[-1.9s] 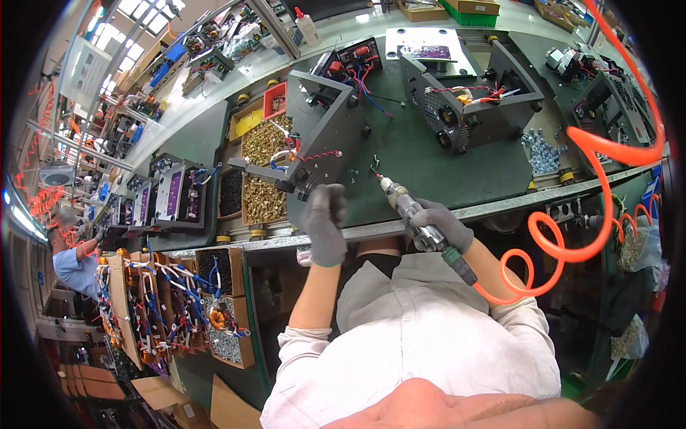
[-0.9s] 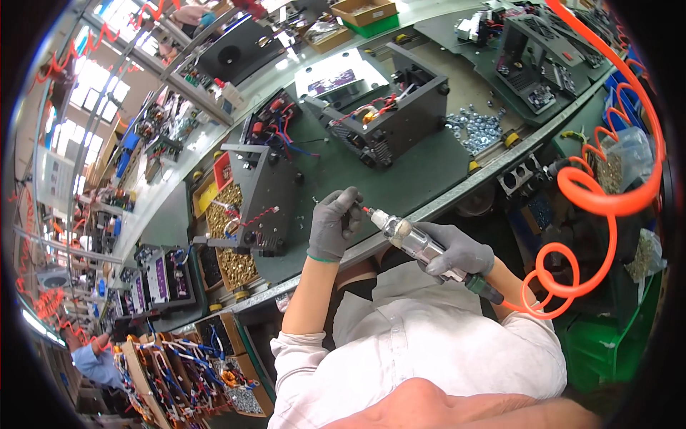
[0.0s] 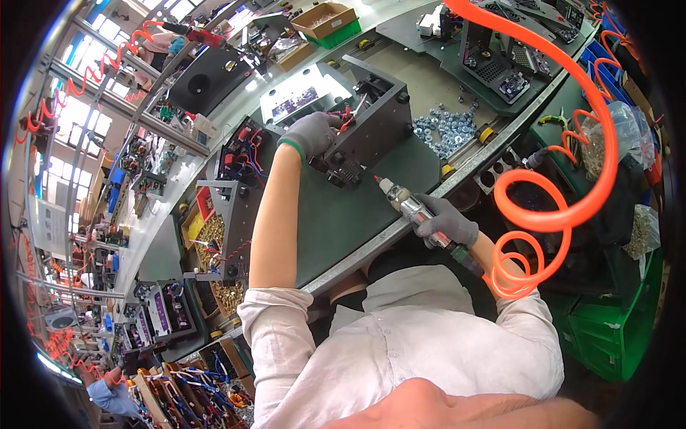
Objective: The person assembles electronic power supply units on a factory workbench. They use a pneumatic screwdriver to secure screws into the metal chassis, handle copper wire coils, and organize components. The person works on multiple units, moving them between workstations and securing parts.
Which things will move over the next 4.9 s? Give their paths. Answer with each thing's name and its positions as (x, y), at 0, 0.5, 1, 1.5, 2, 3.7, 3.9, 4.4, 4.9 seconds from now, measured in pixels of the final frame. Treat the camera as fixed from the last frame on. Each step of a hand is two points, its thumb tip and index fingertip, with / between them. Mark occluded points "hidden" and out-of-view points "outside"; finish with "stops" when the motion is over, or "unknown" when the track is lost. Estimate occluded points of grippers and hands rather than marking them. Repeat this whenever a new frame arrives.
pneumatic screwdriver with orange hose: (423, 218) (416, 218) (416, 240) (391, 254) (397, 255) (466, 238) (513, 247) (502, 200) (502, 200)
dark gray metal chassis with fan and coil: (362, 129) (360, 129) (347, 132) (347, 132) (347, 132) (353, 132) (346, 134) (365, 147) (365, 173)
left hand: (331, 133)/(342, 125) (330, 133)/(339, 124) (289, 215)/(287, 213) (286, 217)/(287, 213) (321, 207)/(331, 201) (329, 142)/(322, 131) (309, 130)/(311, 132) (350, 169)/(344, 187) (313, 220)/(305, 217)
right hand: (421, 231)/(407, 203) (410, 228)/(397, 198) (419, 251)/(399, 232) (401, 274)/(375, 247) (406, 281)/(381, 238) (479, 250)/(444, 229) (518, 235)/(500, 239) (496, 202)/(488, 201) (433, 106)/(412, 100)

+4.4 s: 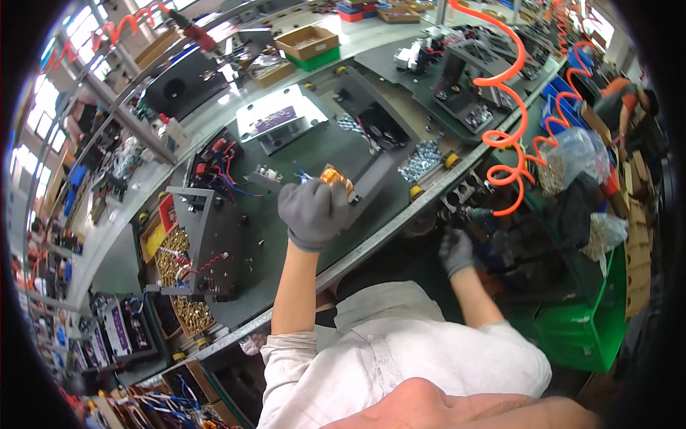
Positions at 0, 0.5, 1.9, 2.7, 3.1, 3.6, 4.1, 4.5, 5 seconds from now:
dark gray metal chassis with fan and coil: (212, 247) (212, 247) (196, 255) (242, 278) (254, 266) (246, 262) stops
dark gray metal chassis with fan and coil: (354, 161) (345, 192) (297, 225) stops
purple circuit board module with heatsink: (204, 172) (204, 172) (204, 172) (204, 172) (206, 180) (155, 209) (137, 280) (160, 281) (111, 260)
left hand: (337, 182)/(330, 198) (294, 232)/(286, 228) (215, 428)/(207, 428) (231, 299)/(216, 298) (237, 303)/(225, 301) (179, 304)/(148, 306) (120, 317)/(112, 297) (120, 334)/(122, 309) (103, 289)/(101, 274)
right hand: (458, 220)/(450, 220) (412, 130)/(394, 123) (198, 291)/(189, 279) (212, 268)/(197, 268) (201, 176)/(189, 176) (160, 196)/(135, 204) (172, 259)/(147, 239) (166, 233)/(157, 229) (188, 231)/(182, 212)

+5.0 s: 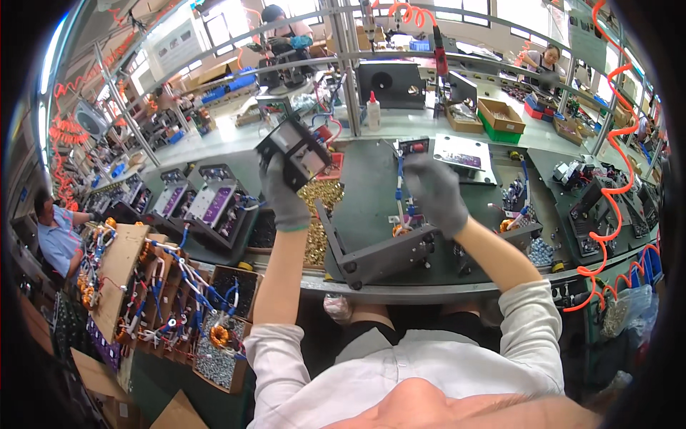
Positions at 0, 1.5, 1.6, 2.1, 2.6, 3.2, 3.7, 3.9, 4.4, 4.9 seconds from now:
dark gray metal chassis with fan and coil: (383, 250) (383, 250) (383, 250) (383, 250) (383, 250) (383, 250) (383, 250) (383, 250) (373, 235) (402, 211)
dark gray metal chassis with fan and coil: (493, 245) (493, 245) (493, 245) (493, 245) (493, 245) (495, 236) (492, 257) (483, 244) (471, 212) (478, 207)
purple circuit board module with heatsink: (294, 150) (379, 224) (372, 225) (364, 224) (364, 224) (364, 224) (364, 224) (364, 224) (376, 220) (392, 200)
purple circuit board module with heatsink: (414, 148) (415, 151) (412, 151) (384, 120) (411, 165) (493, 170) (503, 239) (501, 226) (478, 196) (476, 199)
left hand: (274, 160)/(277, 151) (376, 252)/(373, 221) (377, 252)/(374, 222) (359, 198)/(370, 188) (355, 170)/(391, 152) (491, 176)/(477, 157) (492, 252)/(489, 234) (495, 239)/(486, 229) (371, 242)/(364, 221) (390, 218)/(377, 203)
right hand: (405, 182)/(409, 167) (419, 177)/(407, 170) (416, 169)/(414, 165) (400, 16)/(398, 43) (445, 121)/(438, 135) (517, 231)/(519, 229) (522, 251)/(526, 242) (516, 234)/(522, 223) (506, 201)/(510, 194) (539, 313)/(535, 307)

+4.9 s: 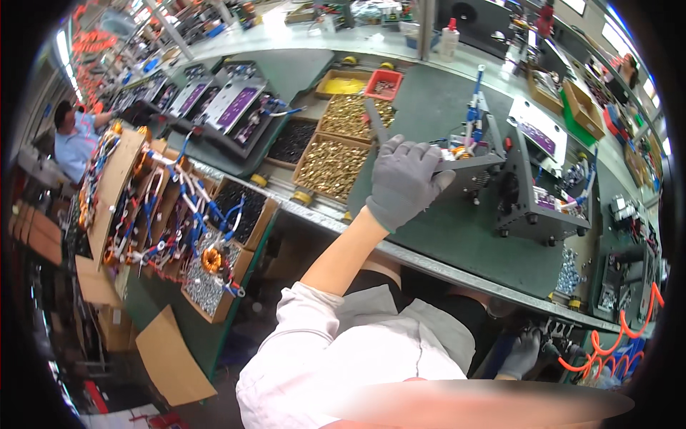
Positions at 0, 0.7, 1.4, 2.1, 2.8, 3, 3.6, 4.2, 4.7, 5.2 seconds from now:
pneumatic screwdriver with orange hose: (549, 349) (520, 328) (483, 302) (474, 299) (470, 294) (438, 297) (316, 276) (332, 276) (339, 280) (340, 279)
dark gray metal chassis with fan and coil: (456, 166) (426, 163) stops
purple circuit board module with heatsink: (450, 153) (419, 157) stops
left hand: (441, 175)/(432, 151) (260, 206)/(249, 198) (247, 205)/(245, 199) (210, 208)/(215, 211) (251, 213)/(267, 215) (325, 241)/(339, 250) (322, 292)/(334, 305) (258, 220)/(254, 209) (231, 210)/(221, 191) (225, 204)/(208, 188)
right hand: (538, 337)/(538, 328) (548, 336)/(544, 329) (499, 340)/(489, 297) (486, 330)/(486, 285) (474, 305)/(463, 299) (442, 321)/(428, 299) (321, 286)/(322, 268) (337, 282)/(336, 268) (342, 288)/(341, 271) (346, 287)/(342, 275)

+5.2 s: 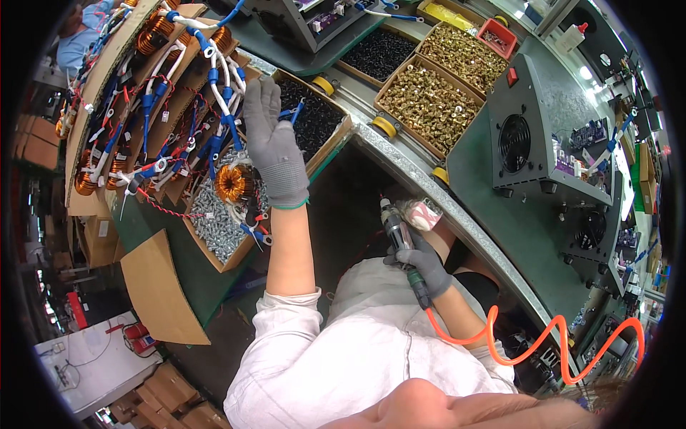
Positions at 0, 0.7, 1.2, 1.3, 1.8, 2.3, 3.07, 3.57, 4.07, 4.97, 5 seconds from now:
pneumatic screwdriver with orange hose: (401, 245) (399, 244) (401, 246) (401, 246) (400, 241) (352, 245) hidden hidden hidden (320, 255) (320, 259)
left hand: (279, 107)/(256, 79) (282, 120)/(246, 85) (252, 131)/(288, 102) (258, 138)/(289, 97) (374, 209)/(370, 194) (354, 229)/(359, 231) (387, 260)/(385, 260) (395, 279)/(393, 278) (375, 245)/(375, 243) (326, 278)/(318, 245) (326, 282)/(319, 247)
right hand: (403, 254)/(394, 233) (401, 254)/(394, 230) (402, 256)/(396, 229) (402, 256)/(396, 230) (396, 246)/(391, 225) (365, 251)/(356, 236) (497, 234)/(495, 219) (497, 231)/(491, 218) (498, 227)/(492, 213) (439, 281)/(435, 281) (436, 282)/(432, 281)

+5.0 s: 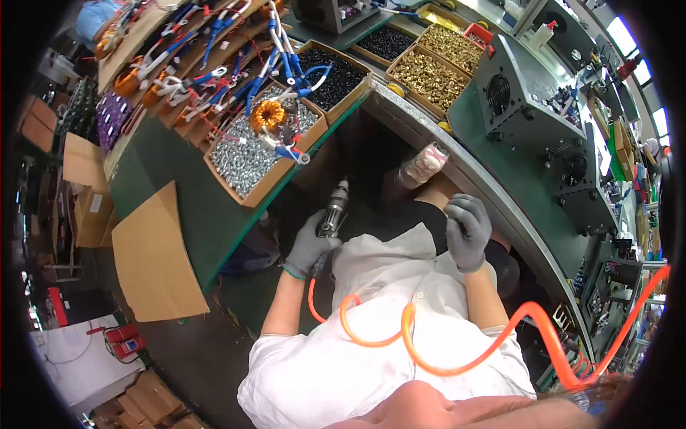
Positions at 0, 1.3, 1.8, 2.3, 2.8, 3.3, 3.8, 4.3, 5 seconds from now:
pneumatic screwdriver with orange hose: (331, 221) (522, 212) (534, 219) (530, 243) (531, 247) (542, 224) (539, 215) (546, 214) (514, 240)
purple circuit board module with heatsink: (539, 102) (539, 102) (539, 102) (539, 102) (539, 102) (533, 105) (526, 106) (527, 101) (519, 103)
small black screw: hidden hidden (505, 148) (515, 170) (534, 175) (548, 152) (547, 135) hidden hidden
left hand: (339, 242)/(329, 211) (482, 125)/(497, 139) (496, 133)/(504, 144) (514, 153)/(520, 167) (535, 161)/(534, 169) (531, 123)/(535, 95) (528, 126)/(526, 101) (534, 118)/(544, 86) (324, 96)/(331, 75)
right hand: (452, 214)/(450, 208) (531, 227)/(516, 205) (542, 243)/(524, 214) (540, 270)/(523, 226) (531, 275)/(530, 226) (543, 243)/(544, 200) (540, 227)/(540, 186) (552, 227)/(542, 185) (518, 250)/(510, 215)

